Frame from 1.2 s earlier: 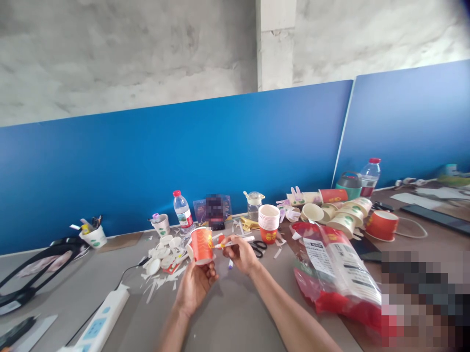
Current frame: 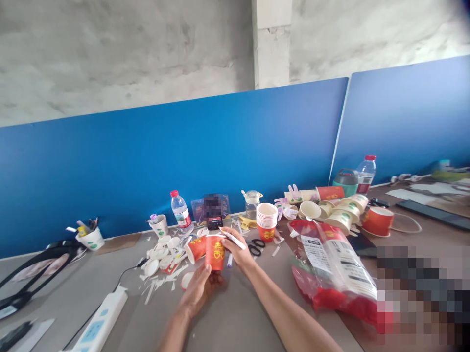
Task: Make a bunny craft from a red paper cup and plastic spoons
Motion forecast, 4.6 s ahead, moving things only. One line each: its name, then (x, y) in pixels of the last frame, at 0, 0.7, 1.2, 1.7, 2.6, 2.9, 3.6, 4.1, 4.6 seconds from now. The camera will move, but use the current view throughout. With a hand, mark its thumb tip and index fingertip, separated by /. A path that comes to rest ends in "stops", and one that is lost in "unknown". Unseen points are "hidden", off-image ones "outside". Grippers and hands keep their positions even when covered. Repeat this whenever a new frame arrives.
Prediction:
red paper cup with gold print: (215, 251) (201, 245) (200, 245) (213, 252) (208, 246) (202, 243) stops
white marker with yellow tip: (233, 239) (228, 244) (232, 242) (232, 237) (238, 235) (234, 240) (224, 250) (227, 246) (229, 244)
left hand: (212, 262)/(217, 264) (202, 257)/(206, 257) (198, 255)/(208, 257) (208, 260)/(218, 265) (201, 255)/(204, 257) (197, 256)/(201, 256) (198, 254)/(200, 255) (194, 255)/(199, 254) (192, 255)/(200, 254)
right hand: (221, 240)/(223, 231) (222, 243)/(216, 248) (225, 241)/(221, 245) (222, 238)/(222, 230) (236, 227)/(228, 231) (229, 235)/(222, 240) (216, 247)/(212, 256) (221, 242)/(215, 249) (222, 241)/(219, 247)

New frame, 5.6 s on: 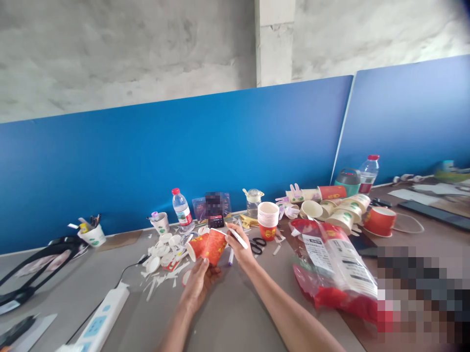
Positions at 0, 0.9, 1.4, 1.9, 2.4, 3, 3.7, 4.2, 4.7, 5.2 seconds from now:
red paper cup with gold print: (214, 246) (201, 241) (199, 240) (199, 240) (212, 245) (217, 249) (201, 241) (202, 242) (200, 242) (213, 249)
white marker with yellow tip: (236, 236) (224, 250) (228, 245) (227, 247) (233, 235) (235, 236) (227, 248) (233, 242) (231, 243) (233, 236)
left hand: (213, 257)/(210, 258) (197, 255)/(202, 252) (193, 253)/(202, 253) (192, 252)/(203, 253) (204, 252)/(220, 259) (214, 259)/(213, 258) (202, 252)/(204, 252) (198, 251)/(203, 252) (195, 253)/(204, 254) (207, 255)/(216, 260)
right hand: (225, 236)/(227, 227) (216, 247)/(214, 251) (221, 243)/(218, 247) (218, 245)/(217, 250) (224, 234)/(225, 226) (224, 235)/(225, 231) (218, 245)/(215, 252) (224, 240)/(220, 246) (223, 240)/(221, 247) (223, 236)/(223, 229)

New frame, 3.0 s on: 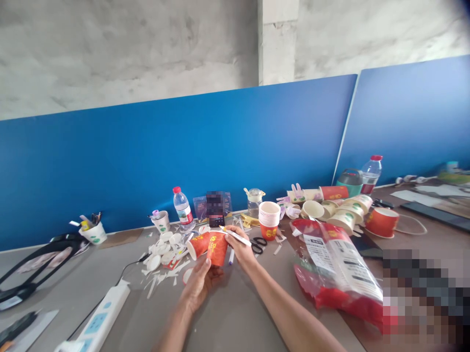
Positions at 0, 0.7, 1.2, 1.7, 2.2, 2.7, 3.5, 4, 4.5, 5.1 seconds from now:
red paper cup with gold print: (217, 248) (202, 239) (202, 241) (201, 241) (214, 248) (212, 245) (201, 239) (200, 240) (208, 244) (217, 250)
white marker with yellow tip: (236, 236) (228, 247) (234, 241) (231, 242) (233, 235) (238, 232) (229, 244) (229, 244) (234, 231) (234, 236)
left hand: (215, 258)/(214, 257) (202, 251)/(205, 251) (199, 250)/(204, 251) (196, 252)/(204, 252) (208, 254)/(216, 259) (209, 253)/(211, 258) (197, 251)/(204, 251) (195, 250)/(203, 252) (201, 251)/(215, 256) (215, 258)/(214, 256)
right hand: (225, 234)/(226, 230) (219, 244)/(216, 251) (225, 239)/(221, 245) (224, 239)/(221, 246) (224, 235)/(224, 228) (228, 232)/(226, 228) (220, 241)/(218, 248) (221, 243)/(218, 249) (227, 232)/(226, 224) (223, 236)/(225, 230)

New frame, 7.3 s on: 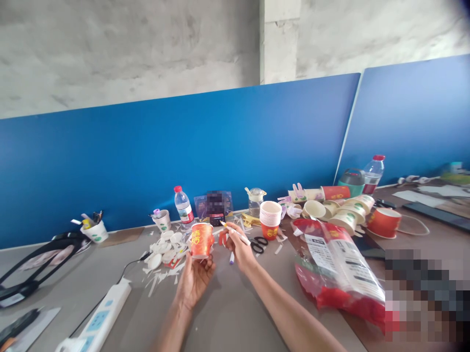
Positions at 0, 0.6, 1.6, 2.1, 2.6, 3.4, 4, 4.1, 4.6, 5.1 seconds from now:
red paper cup with gold print: (201, 241) (219, 248) (203, 241) (202, 241) (208, 244) (207, 241) (202, 239) (201, 239) (203, 239) (219, 248)
white marker with yellow tip: (236, 233) (236, 236) (232, 242) (232, 241) (238, 229) (241, 234) (226, 248) (226, 247) (234, 235) (237, 235)
left hand: (196, 248)/(207, 250) (215, 258)/(216, 256) (203, 251)/(205, 251) (201, 251)/(204, 249) (204, 253)/(210, 253) (204, 250)/(208, 255) (200, 249)/(205, 250) (199, 249)/(203, 250) (199, 248)/(208, 252) (212, 254)/(222, 261)
right hand: (228, 229)/(225, 227) (224, 234)/(226, 228) (224, 238)/(222, 247) (226, 238)/(222, 246) (231, 228)/(229, 222) (235, 226)/(228, 230) (216, 244)/(212, 253) (217, 244)/(214, 254) (226, 233)/(223, 232) (227, 231)/(227, 229)

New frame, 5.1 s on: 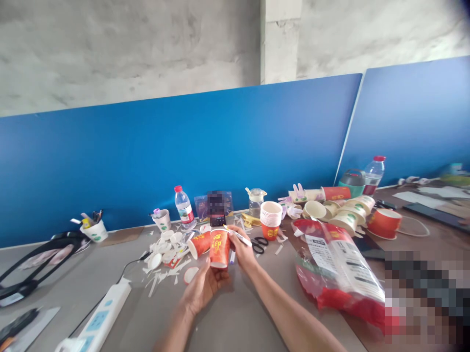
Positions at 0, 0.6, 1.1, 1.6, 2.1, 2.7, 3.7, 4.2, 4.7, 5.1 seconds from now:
red paper cup with gold print: (220, 248) (210, 244) (201, 240) (201, 241) (203, 241) (203, 241) (203, 242) (203, 241) (214, 245) (216, 253)
white marker with yellow tip: (237, 236) (241, 234) (229, 246) (233, 242) (230, 245) (231, 243) (235, 240) (232, 243) (236, 234) (237, 237)
left hand: (213, 254)/(222, 262) (209, 252)/(212, 255) (202, 250)/(206, 251) (200, 250)/(203, 250) (202, 250)/(205, 250) (200, 249)/(204, 251) (197, 249)/(205, 250) (196, 250)/(205, 250) (207, 252)/(214, 255) (220, 261)/(220, 250)
right hand: (228, 232)/(227, 229) (233, 228)/(228, 229) (220, 243)/(217, 254) (225, 238)/(222, 248) (222, 241)/(219, 251) (223, 240)/(220, 249) (228, 235)/(224, 244) (225, 238)/(222, 247) (227, 232)/(229, 224) (228, 234)/(227, 227)

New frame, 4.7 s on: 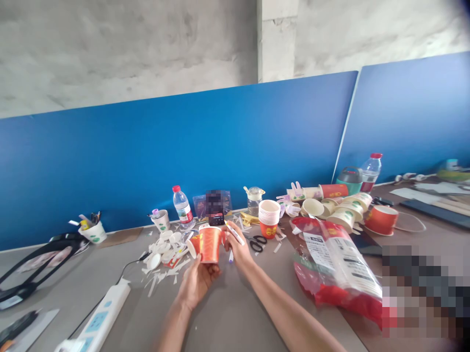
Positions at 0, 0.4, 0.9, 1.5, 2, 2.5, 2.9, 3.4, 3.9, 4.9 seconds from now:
red paper cup with gold print: (210, 244) (212, 252) (192, 260) (192, 251) (155, 287) stops
white marker with yellow tip: (234, 233) (235, 236) (234, 239) (248, 236) (236, 243) (235, 240) (227, 243) stops
white marker cap: hidden hidden hidden (209, 256) (201, 256) (195, 253) (196, 253) (200, 253) (205, 255) (204, 251)
left hand: (205, 252)/(212, 254) (219, 261)/(219, 250) (222, 260)/(219, 248) (211, 255)/(215, 255) (205, 254)/(205, 254) (198, 250)/(199, 250) (199, 252)/(200, 250) (203, 252)/(204, 253) (210, 254)/(210, 254) (204, 249)/(210, 248)
right hand: (225, 231)/(227, 223) (227, 233)/(225, 226) (224, 241)/(225, 229) (236, 228)/(231, 230) (222, 242)/(222, 239) (230, 234)/(223, 237) (220, 240)/(222, 244) (217, 242)/(219, 244) (215, 246)/(216, 248) (215, 243)/(215, 246)

